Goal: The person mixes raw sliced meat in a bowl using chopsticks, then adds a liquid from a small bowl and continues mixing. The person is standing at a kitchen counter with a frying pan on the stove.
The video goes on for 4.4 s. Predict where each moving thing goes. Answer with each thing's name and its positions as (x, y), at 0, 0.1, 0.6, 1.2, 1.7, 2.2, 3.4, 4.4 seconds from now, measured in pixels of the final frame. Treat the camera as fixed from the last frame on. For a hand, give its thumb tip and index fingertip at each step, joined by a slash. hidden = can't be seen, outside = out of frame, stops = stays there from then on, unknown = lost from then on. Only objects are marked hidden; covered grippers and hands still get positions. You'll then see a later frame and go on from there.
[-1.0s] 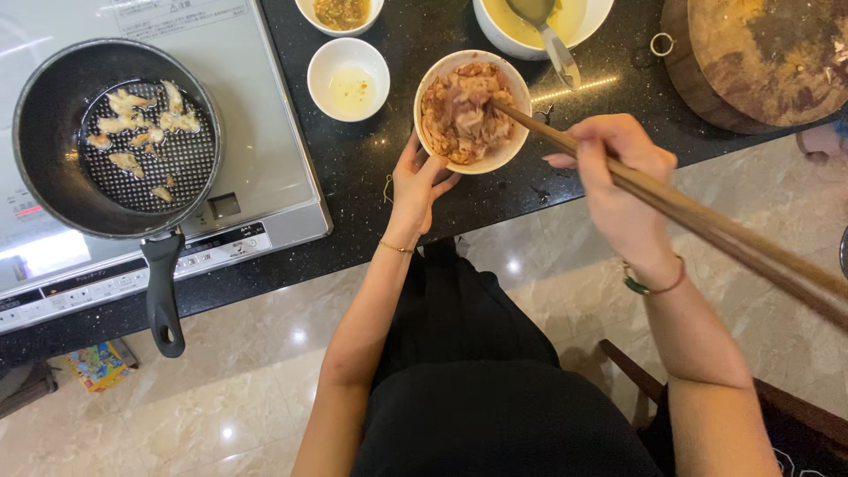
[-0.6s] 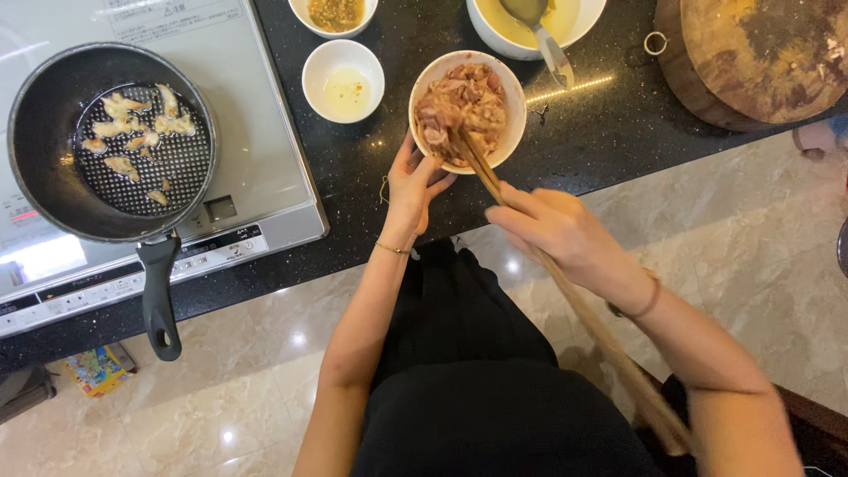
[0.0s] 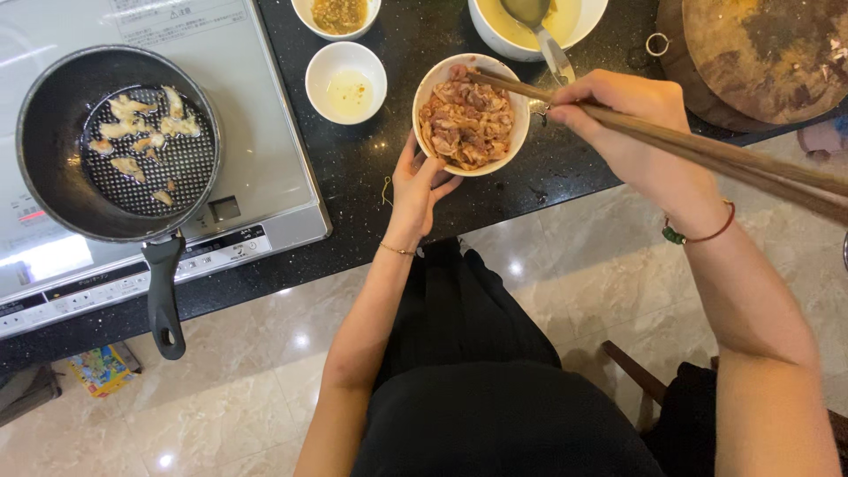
pair of long wooden chopsticks: (643, 130) (655, 119) (667, 142) (621, 179) (641, 190) (625, 274) (611, 213) (659, 228)
right hand: (560, 114)/(565, 102) (568, 99)/(574, 97) (608, 123)/(604, 132) (608, 153)/(596, 159) (609, 161)/(604, 168) (556, 244)/(561, 233) (551, 171)/(554, 167) (591, 199)/(589, 191)

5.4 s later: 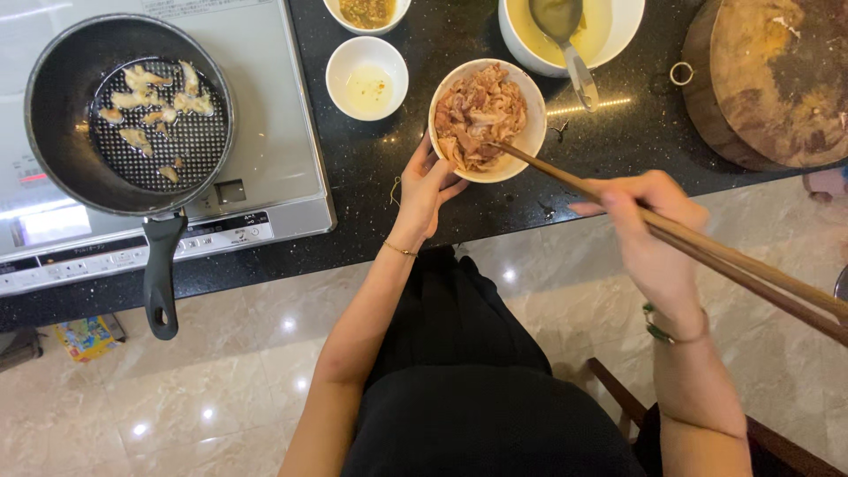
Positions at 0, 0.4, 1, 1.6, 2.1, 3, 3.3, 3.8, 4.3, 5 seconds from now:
white bowl of raw sliced meat: (486, 119) (487, 116) (487, 112) (478, 98) (473, 89) (447, 87) (450, 93) (461, 86) (469, 71) (469, 71)
pair of long wooden chopsticks: (656, 225) (637, 165) (654, 185) (692, 142) (662, 127) outside outside outside outside outside
left hand: (452, 159)/(436, 125) (454, 157)/(438, 123) (455, 154)/(436, 120) (451, 148)/(428, 116) (453, 140)/(427, 112) (442, 148)/(403, 122) (443, 154)/(406, 127) (451, 158)/(418, 131) (433, 184)/(412, 155) (417, 184)/(403, 157)
right hand: (613, 187)/(610, 198) (568, 128)/(569, 129) (584, 164)/(585, 151) (681, 115)/(680, 128) (564, 103)/(565, 99) outside outside outside outside outside

